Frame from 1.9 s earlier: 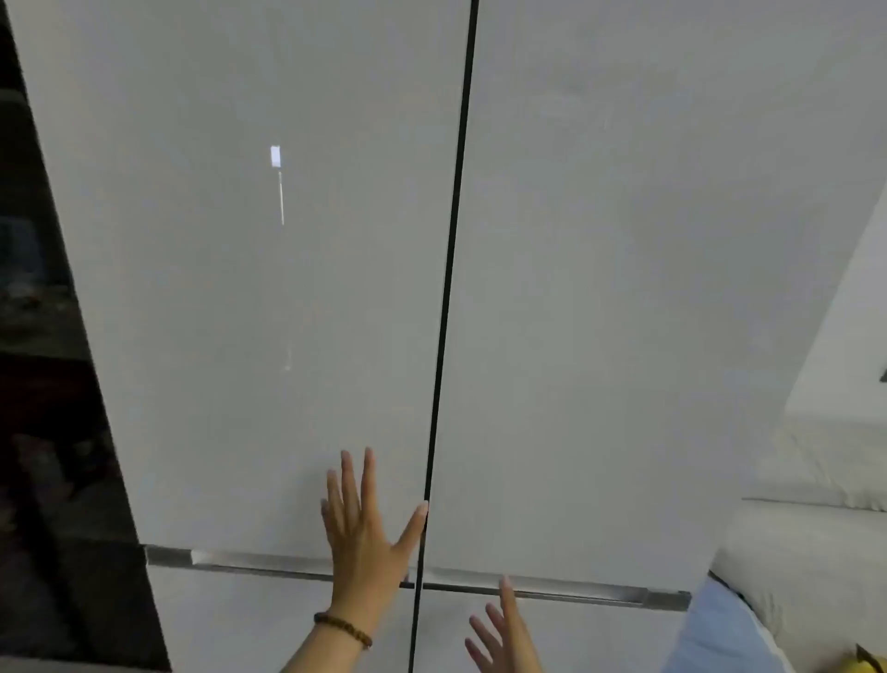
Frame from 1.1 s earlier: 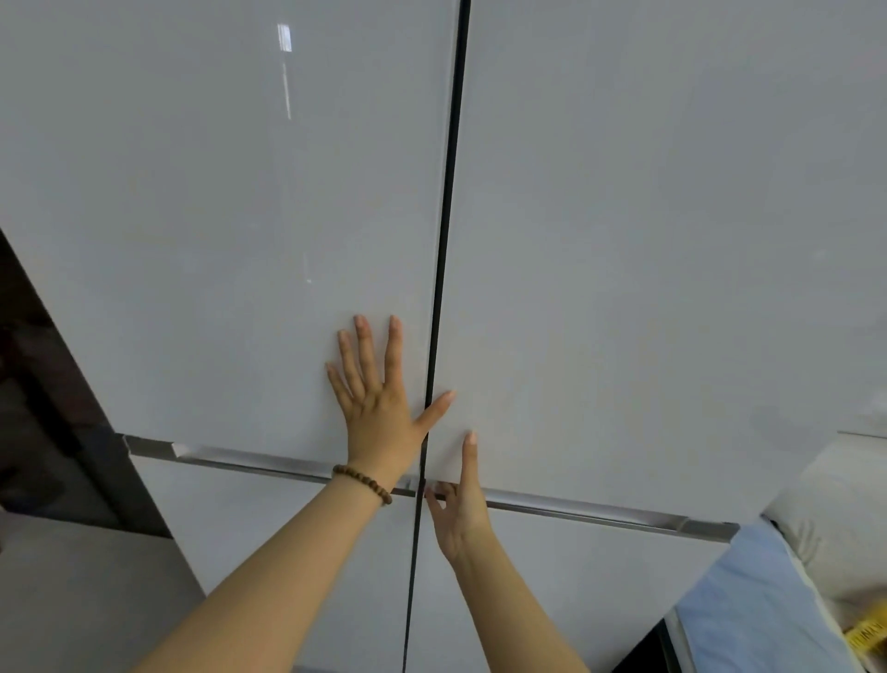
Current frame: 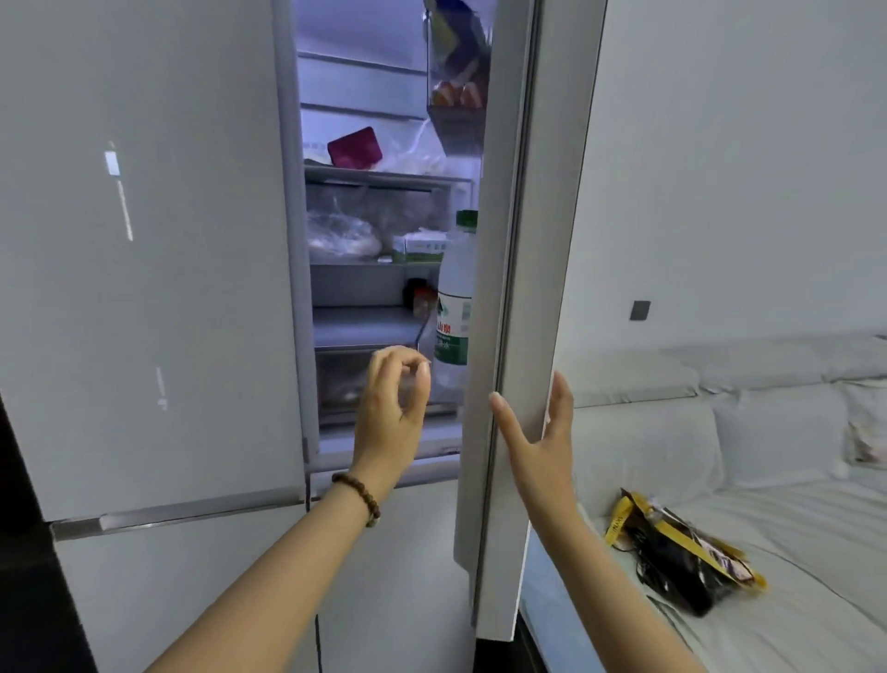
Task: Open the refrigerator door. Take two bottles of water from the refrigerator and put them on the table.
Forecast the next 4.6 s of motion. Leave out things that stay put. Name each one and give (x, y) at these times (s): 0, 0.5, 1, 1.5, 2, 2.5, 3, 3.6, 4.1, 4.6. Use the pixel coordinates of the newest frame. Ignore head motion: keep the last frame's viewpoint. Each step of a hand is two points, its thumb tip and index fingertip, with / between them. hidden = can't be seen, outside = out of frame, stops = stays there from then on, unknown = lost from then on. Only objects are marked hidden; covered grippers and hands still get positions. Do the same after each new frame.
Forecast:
right-hinged white refrigerator door: (520, 264) (607, 239) (602, 244) (502, 426) (502, 426) (502, 426) (502, 426) (502, 426) hidden hidden
left-hinged white refrigerator door: (146, 236) (146, 236) (146, 236) (146, 236) (146, 236) (146, 236) (177, 341) (95, 309) outside outside
left hand: (430, 364)/(432, 364) (609, 356)/(575, 309) (640, 359)/(602, 316) (346, 398)/(316, 370) (227, 430)/(210, 400) (242, 447)/(218, 414) (224, 467)/(194, 433) (115, 476)/(9, 438) outside outside
right hand: (491, 400)/(547, 362) (666, 376)/(707, 351) (741, 353)/(796, 326) (467, 364)/(480, 342) (288, 461)/(304, 471) (273, 454)/(275, 473) (258, 489)/(259, 501) (224, 416)/(240, 397) outside outside

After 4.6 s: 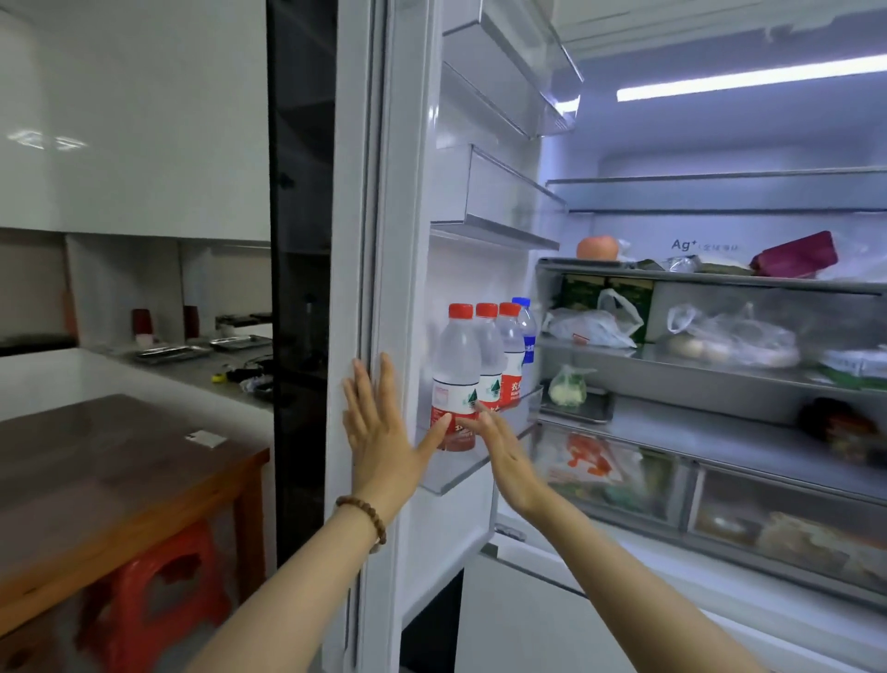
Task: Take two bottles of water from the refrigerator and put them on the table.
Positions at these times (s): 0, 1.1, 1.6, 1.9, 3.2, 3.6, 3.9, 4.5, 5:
left-hinged white refrigerator door: (437, 278) (404, 285) stops
red-capped water bottle: (456, 382) (395, 380) (408, 375) (418, 327) outside outside outside outside outside
red-capped water bottle: (488, 364) (434, 372) (440, 371) (456, 333) outside outside outside outside outside
left hand: (451, 415)/(378, 355) (409, 301)/(384, 299) (412, 303)/(408, 311) (411, 250)/(410, 251) outside outside outside outside outside
right hand: (484, 412)/(452, 412) (431, 299)/(432, 283) (429, 309)/(429, 294) (456, 271)/(459, 252) outside outside outside outside outside

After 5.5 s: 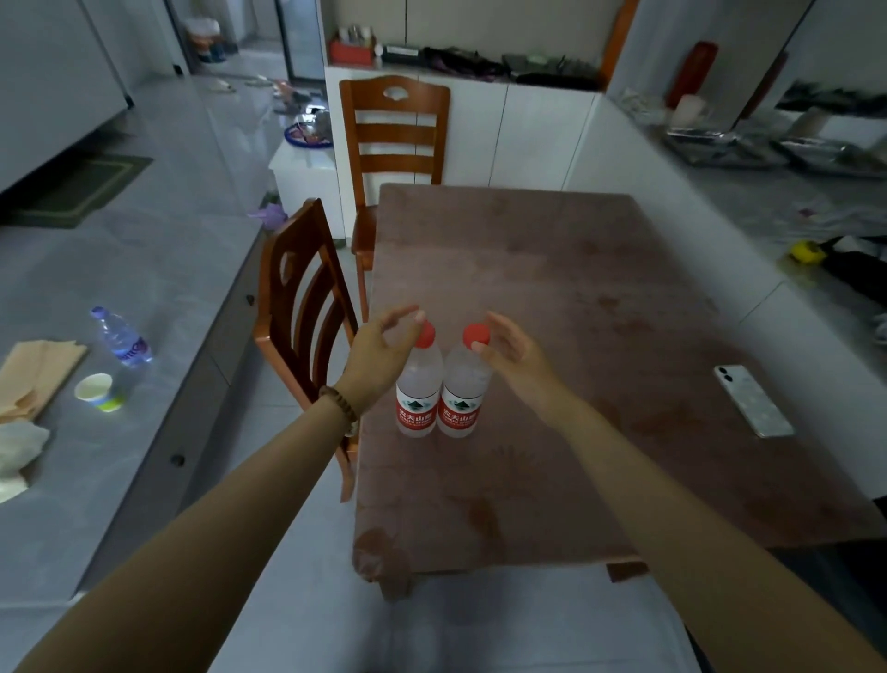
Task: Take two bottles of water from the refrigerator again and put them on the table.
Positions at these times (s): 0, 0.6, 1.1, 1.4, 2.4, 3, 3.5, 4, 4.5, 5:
red-capped water bottle: (464, 386) (463, 364) stops
left hand: (424, 314)/(420, 303) (882, 592)/(873, 489) unknown
right hand: (469, 346)/(482, 312) outside unknown

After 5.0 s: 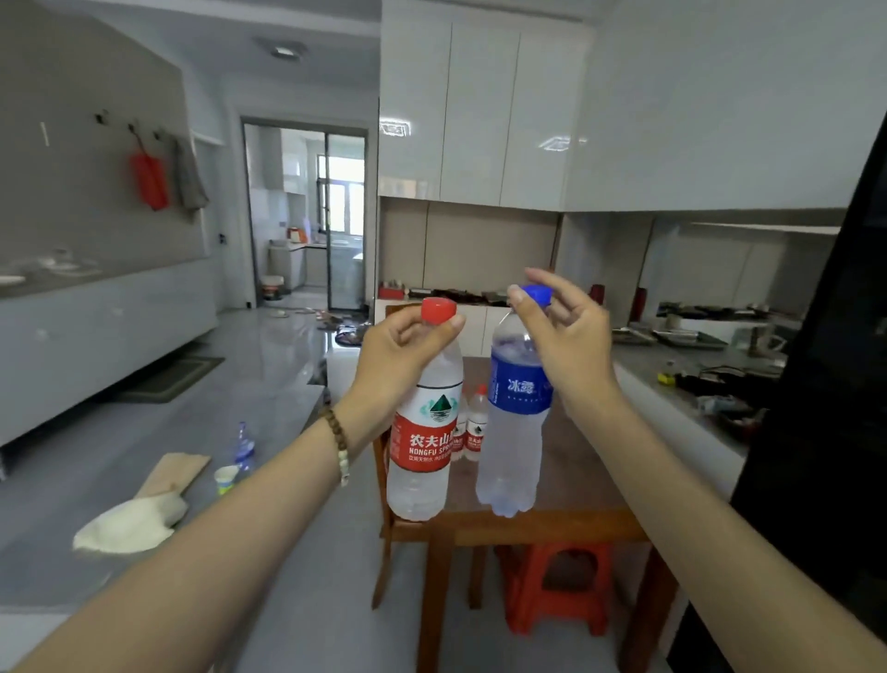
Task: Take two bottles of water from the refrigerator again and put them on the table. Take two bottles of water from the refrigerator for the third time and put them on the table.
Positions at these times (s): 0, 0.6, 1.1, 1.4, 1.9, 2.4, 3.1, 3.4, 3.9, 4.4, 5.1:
red-capped water bottle: (427, 416) (451, 417) (455, 436) (458, 445) (457, 445) (453, 436) stops
blue-capped water bottle: (517, 405) (493, 407) (478, 420) (482, 429) stops
left hand: (463, 317)/(458, 312) (466, 367)/(458, 372) (462, 397)/(458, 395) (467, 405)/(464, 404) (471, 401)/(469, 392) (561, 380)/(561, 368) (744, 407)/(809, 402) outside unknown
right hand: (514, 292)/(527, 267) (487, 364)/(493, 357) (476, 393)/(481, 384) (477, 404)/(482, 395) (477, 401)/(482, 393) (584, 398)/(599, 388) (766, 469)/outside unknown

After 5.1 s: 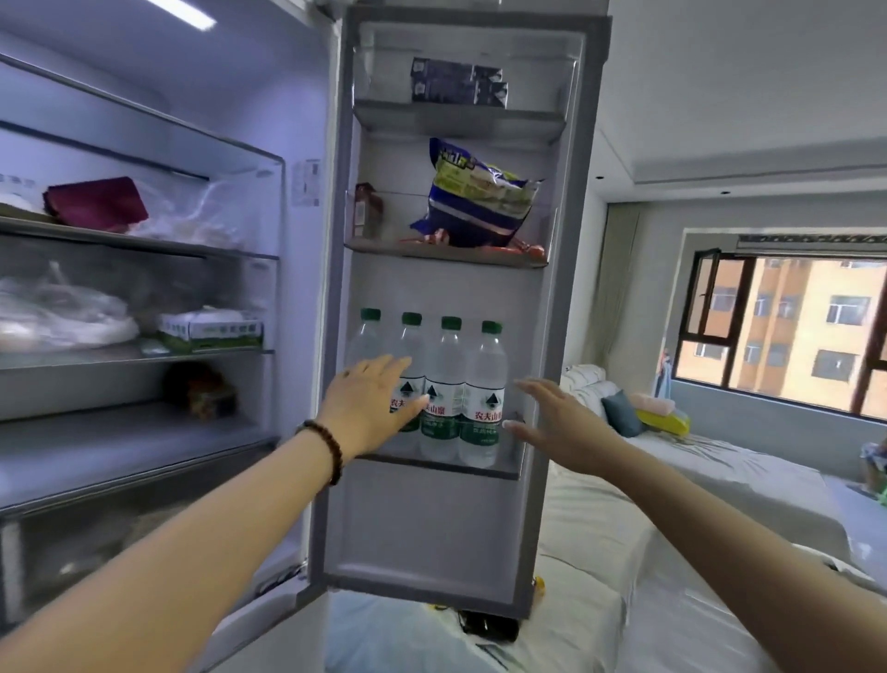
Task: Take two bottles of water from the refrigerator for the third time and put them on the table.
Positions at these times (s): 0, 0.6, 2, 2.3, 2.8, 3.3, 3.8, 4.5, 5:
green-capped water bottle: (443, 391) (443, 391) (267, 461) hidden hidden hidden hidden hidden hidden
green-capped water bottle: (484, 395) (484, 395) (384, 422) hidden hidden hidden hidden hidden hidden
left hand: (430, 397)/(410, 352) (466, 339)/(457, 306) (291, 286)/(283, 263) unknown
right hand: (501, 421)/(511, 378) (462, 346)/(478, 310) (393, 283)/(370, 256) unknown

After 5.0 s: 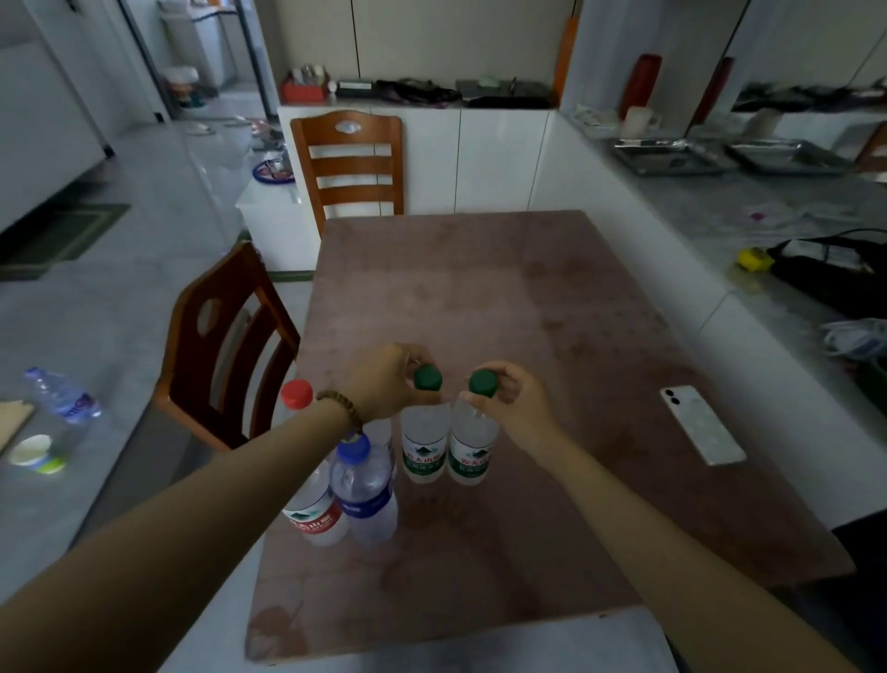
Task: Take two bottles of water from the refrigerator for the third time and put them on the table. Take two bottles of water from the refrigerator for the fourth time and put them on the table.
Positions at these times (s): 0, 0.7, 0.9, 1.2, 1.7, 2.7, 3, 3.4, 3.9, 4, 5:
left hand: (444, 395)/(436, 375) (311, 359)/(298, 322) (2, 420)/outside unknown
right hand: (462, 399)/(474, 376) (370, 342)/(390, 303) (83, 362)/(124, 303) outside unknown

